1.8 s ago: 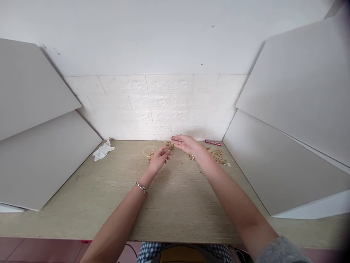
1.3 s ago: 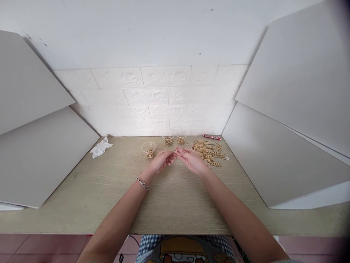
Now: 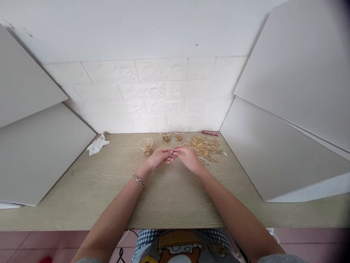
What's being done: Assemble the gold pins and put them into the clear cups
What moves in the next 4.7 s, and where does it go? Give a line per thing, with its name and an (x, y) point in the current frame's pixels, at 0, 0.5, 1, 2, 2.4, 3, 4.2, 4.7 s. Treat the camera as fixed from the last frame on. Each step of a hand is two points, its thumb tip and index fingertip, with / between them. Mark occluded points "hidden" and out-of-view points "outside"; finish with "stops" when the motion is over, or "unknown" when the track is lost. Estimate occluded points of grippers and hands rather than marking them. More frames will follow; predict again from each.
right hand: (175, 152)/(171, 151) (176, 153)/(174, 153) (177, 147)/(177, 149) (176, 151)/(175, 153) (176, 151)/(174, 153) (175, 151)/(175, 151) (178, 147)/(179, 148) (177, 148)/(177, 149)

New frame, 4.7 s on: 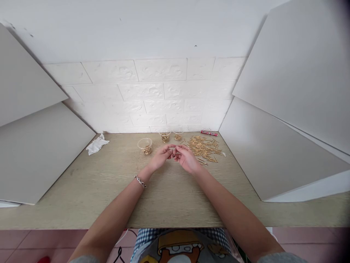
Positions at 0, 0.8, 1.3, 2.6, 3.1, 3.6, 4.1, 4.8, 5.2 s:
left hand: (175, 150)/(177, 148) (175, 151)/(176, 154) (171, 148)/(171, 150) (171, 148)/(170, 149) (175, 150)/(175, 150) (170, 146)/(169, 148) (169, 145)/(168, 147) (169, 146)/(169, 147) (174, 149)/(174, 150)
right hand: (176, 148)/(176, 149) (180, 144)/(181, 146) (180, 151)/(179, 152) (177, 154)/(177, 155) (175, 149)/(173, 151) (177, 152)/(176, 154) (179, 155)/(177, 155) (178, 148)/(177, 143) (173, 153)/(171, 148)

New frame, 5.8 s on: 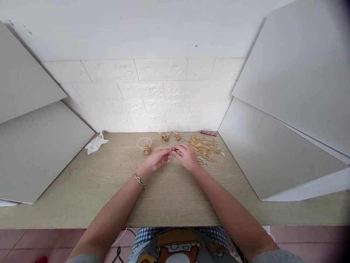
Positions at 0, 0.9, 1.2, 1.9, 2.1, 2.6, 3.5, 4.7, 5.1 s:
right hand: (173, 151)/(171, 148) (172, 153)/(170, 149) (172, 152)/(170, 149) (171, 153)/(170, 150) (171, 153)/(170, 151) (172, 153)/(170, 149) (175, 151)/(177, 154) (175, 156)/(174, 155) (174, 153)/(174, 154)

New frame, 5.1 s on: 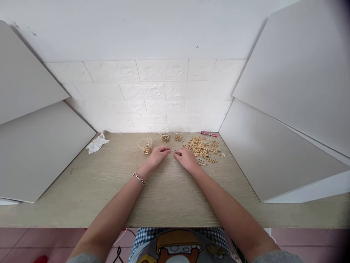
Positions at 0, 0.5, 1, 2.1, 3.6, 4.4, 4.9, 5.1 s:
right hand: (175, 153)/(174, 154) (176, 151)/(175, 152) (174, 150)/(174, 151) (177, 149)/(175, 149) (170, 150)/(168, 151) (170, 151)/(167, 141) (170, 151)/(167, 147) (170, 151)/(167, 148)

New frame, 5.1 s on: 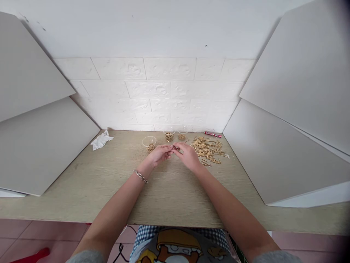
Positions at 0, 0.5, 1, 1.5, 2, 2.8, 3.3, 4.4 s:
right hand: (174, 150)/(171, 147) (174, 151)/(171, 147) (173, 151)/(171, 147) (185, 150)/(184, 148) (182, 152)/(181, 150) (177, 149)/(176, 151) (176, 148)/(175, 151) (178, 145)/(176, 146)

